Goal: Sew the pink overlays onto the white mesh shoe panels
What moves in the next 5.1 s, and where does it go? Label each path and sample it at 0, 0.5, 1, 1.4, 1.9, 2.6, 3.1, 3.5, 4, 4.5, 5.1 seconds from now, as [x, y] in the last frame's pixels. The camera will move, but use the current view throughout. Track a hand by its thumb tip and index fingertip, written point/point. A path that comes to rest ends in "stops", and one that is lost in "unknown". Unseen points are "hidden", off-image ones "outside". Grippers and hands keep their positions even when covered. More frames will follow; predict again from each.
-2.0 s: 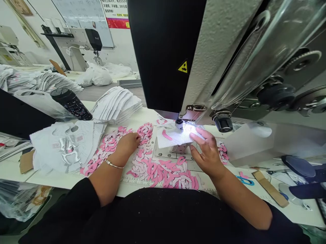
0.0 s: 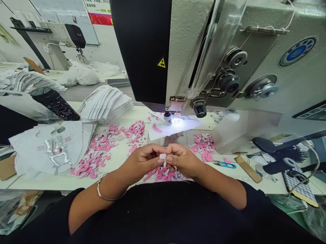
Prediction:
white mesh shoe panel: [173, 126] [173, 126] [173, 125] [171, 129] [172, 130] [170, 131] stops
curved pink overlay: [164, 159] [167, 131] [166, 126] [167, 130] [168, 130] [169, 130] [170, 130] [172, 126] stops
left hand: [164, 158]/[167, 152] [166, 130]/[162, 132] [165, 123]/[161, 124] [167, 126]/[164, 128] [168, 126]/[162, 129] [169, 125]/[165, 123] [171, 125]/[167, 127] [173, 122]/[171, 123] stops
right hand: [165, 157]/[166, 158] [174, 140]/[175, 139] [182, 131]/[178, 126] [180, 135]/[174, 129] [180, 137]/[173, 131] [180, 136]/[171, 131] [180, 135]/[172, 130] [182, 131]/[175, 128] stops

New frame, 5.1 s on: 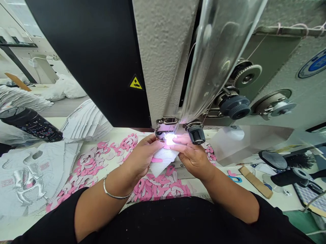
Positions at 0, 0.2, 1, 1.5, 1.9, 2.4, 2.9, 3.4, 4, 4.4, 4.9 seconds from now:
white mesh shoe panel: [165, 157] [165, 156] [164, 156] [164, 157] [164, 157] [165, 156] [167, 156] [165, 153] [164, 144] stops
left hand: [167, 143]/[166, 140] [167, 143]/[166, 141] [167, 143]/[166, 140] [166, 143]/[165, 140] [166, 143]/[165, 141] [167, 143]/[164, 143] [166, 145]/[163, 148] [165, 143]/[163, 143] [155, 141]/[152, 141] [156, 145]/[151, 148] [156, 143]/[152, 146]
right hand: [179, 150]/[169, 148] [179, 149]/[170, 148] [179, 150]/[170, 149] [178, 151]/[170, 148] [179, 151]/[170, 149] [178, 150]/[170, 148] [180, 147]/[170, 146] [181, 145]/[172, 147] [175, 155]/[165, 146] [183, 154]/[168, 145] [182, 154]/[167, 146]

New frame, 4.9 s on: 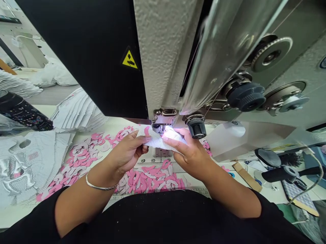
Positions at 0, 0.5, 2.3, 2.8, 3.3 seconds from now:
white mesh shoe panel: [161, 140] [165, 139] [170, 144] [169, 142] [163, 137]
left hand: [152, 137]/[148, 139] [152, 130]/[146, 134] unknown
right hand: [179, 149]/[163, 139] [171, 153]/[163, 138] [169, 163]/[163, 149] [170, 161]/[164, 148] [186, 152]/[168, 150]

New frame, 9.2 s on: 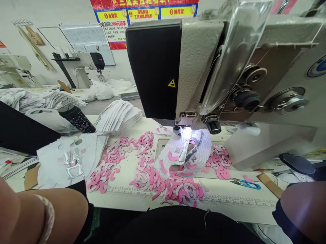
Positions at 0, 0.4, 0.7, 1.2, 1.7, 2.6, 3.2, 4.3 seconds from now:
white mesh shoe panel: [182, 153] [182, 153] [177, 153] [181, 155] [181, 154] [175, 153] [174, 154] [177, 161]
curved pink overlay: [173, 158] [173, 158] [174, 158] [179, 158] [178, 158] [173, 158] [172, 159] [175, 166]
curved pink overlay: hidden hidden hidden hidden hidden hidden [157, 140] [182, 142]

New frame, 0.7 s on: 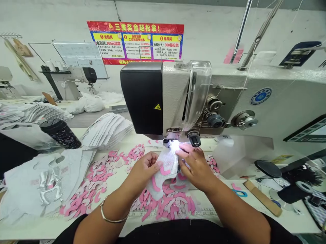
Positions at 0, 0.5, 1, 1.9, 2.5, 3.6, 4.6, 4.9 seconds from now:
white mesh shoe panel: [168, 167] [172, 168] [172, 167] [166, 167] [165, 168] [168, 175] [169, 176] [167, 175]
curved pink overlay: [165, 171] [170, 172] [169, 172] [164, 172] [163, 173] [166, 180] [167, 183] [165, 180]
curved pink overlay: hidden hidden hidden hidden [147, 154] [172, 155] [171, 156] [170, 152]
left hand: [163, 161]/[161, 159] [140, 180]/[142, 177] [99, 191]/[99, 191] [103, 189]/[98, 190] [145, 155]/[145, 154] [171, 150]/[167, 153] [171, 153]/[166, 156] [173, 150]/[169, 147]

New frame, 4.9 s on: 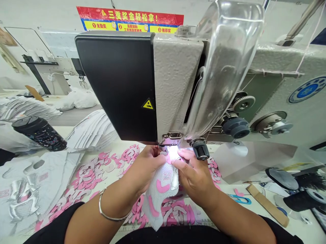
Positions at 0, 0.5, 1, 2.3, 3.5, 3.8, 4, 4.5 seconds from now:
white mesh shoe panel: [164, 182] [165, 182] [166, 182] [159, 175] [162, 168] stops
curved pink overlay: [162, 188] [162, 188] [163, 188] [151, 170] [148, 149] hidden hidden hidden
left hand: [171, 157]/[167, 153] [172, 156]/[170, 152] [171, 157]/[166, 151] [149, 164]/[146, 162] [154, 157]/[155, 159] [153, 150]/[156, 154] [153, 148]/[157, 154] [159, 158]/[161, 160]
right hand: [183, 166]/[172, 162] [181, 165]/[172, 161] [182, 163]/[172, 160] [175, 166]/[171, 154] [174, 167]/[170, 155] [172, 171]/[171, 157] [174, 174]/[170, 162] [175, 175]/[170, 164]

